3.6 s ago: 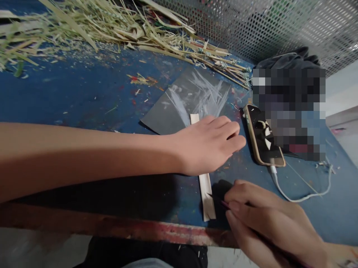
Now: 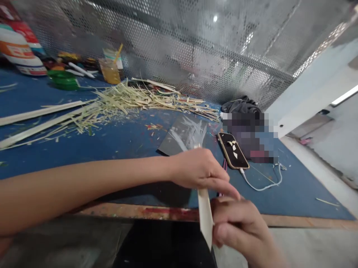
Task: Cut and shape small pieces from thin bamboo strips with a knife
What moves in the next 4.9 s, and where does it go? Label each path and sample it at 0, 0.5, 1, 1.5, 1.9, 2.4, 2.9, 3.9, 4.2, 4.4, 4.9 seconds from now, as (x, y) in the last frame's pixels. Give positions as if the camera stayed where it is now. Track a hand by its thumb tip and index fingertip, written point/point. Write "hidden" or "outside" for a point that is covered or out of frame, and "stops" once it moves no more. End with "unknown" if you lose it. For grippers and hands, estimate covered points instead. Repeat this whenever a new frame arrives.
flat pale bamboo strip: (205, 208) (195, 181) (188, 109) (187, 104) (211, 152) (213, 180) (206, 140) (222, 156) (220, 154) (216, 162) (220, 174)
left hand: (236, 196)/(206, 195) (252, 122)/(220, 182) (197, 83)/(197, 98) (190, 96)/(191, 107) (214, 151)/(206, 152) (235, 167)/(200, 176) (215, 118)/(196, 150) (233, 159)/(219, 168) (221, 161)/(207, 167) (219, 169)/(208, 173) (221, 185)/(209, 183)

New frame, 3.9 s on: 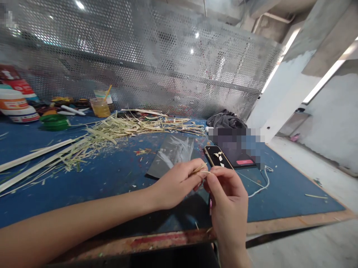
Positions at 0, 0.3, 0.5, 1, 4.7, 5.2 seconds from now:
flat pale bamboo strip: (200, 173) (199, 171) (198, 179) (202, 190) hidden hidden
left hand: (209, 174)/(200, 184) (202, 177)/(190, 185) (202, 185)/(191, 191) (205, 201)/(193, 201) unknown
right hand: (210, 176)/(212, 176) (208, 181)/(201, 173) (210, 186)/(202, 179) (261, 190)/(262, 193) unknown

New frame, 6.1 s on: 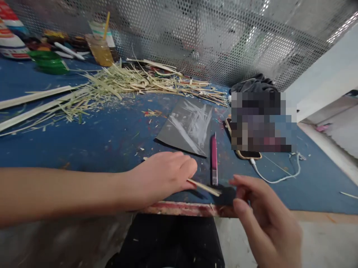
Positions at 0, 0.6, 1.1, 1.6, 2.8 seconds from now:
flat pale bamboo strip: (192, 182) (196, 238) (181, 206) hidden (179, 213)
left hand: (198, 186)/(185, 179) (193, 252)/(178, 224) unknown
right hand: (234, 198)/(233, 181) outside unknown

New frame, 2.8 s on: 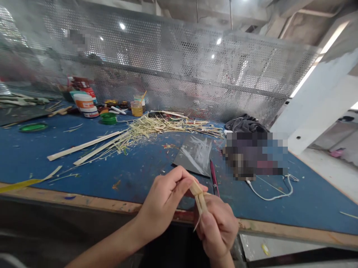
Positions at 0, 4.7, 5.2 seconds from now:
flat pale bamboo strip: (196, 191) hidden (172, 148)
right hand: (206, 212)/(201, 236) (196, 236)/(187, 236) (222, 212)/(231, 244)

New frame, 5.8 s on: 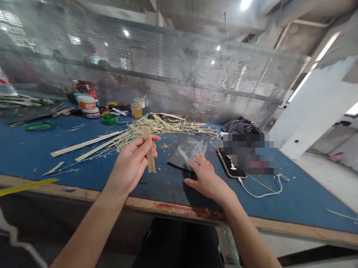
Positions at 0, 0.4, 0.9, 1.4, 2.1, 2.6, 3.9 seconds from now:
flat pale bamboo strip: (149, 150) (190, 167) (195, 175) (193, 175) (193, 174) (194, 175) (196, 178)
pink and black craft knife: (207, 172) (207, 172) (207, 172) (207, 176) (208, 171) (201, 167) (214, 178)
left hand: (153, 137)/(159, 135) (201, 162)/(201, 154) (195, 176)/(196, 177) (195, 173)/(195, 176) (196, 172)/(196, 176) (196, 173)/(196, 176) (200, 181)/(201, 176)
right hand: (188, 174)/(188, 156) (231, 174)/(236, 161) (212, 176)/(208, 176) (203, 180)/(194, 172) (208, 183)/(208, 184) (214, 171)/(208, 171) (211, 180)/(212, 185)

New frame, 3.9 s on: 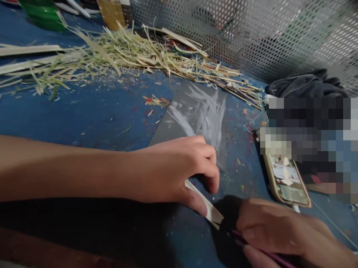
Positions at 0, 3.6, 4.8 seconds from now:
flat pale bamboo strip: (200, 199) (201, 226) (211, 232)
pink and black craft knife: (263, 251) outside hidden
left hand: (211, 217)/(212, 198) (196, 223)/(201, 222) (201, 239)/(206, 235)
right hand: (241, 235)/(245, 262) outside/(348, 193) outside

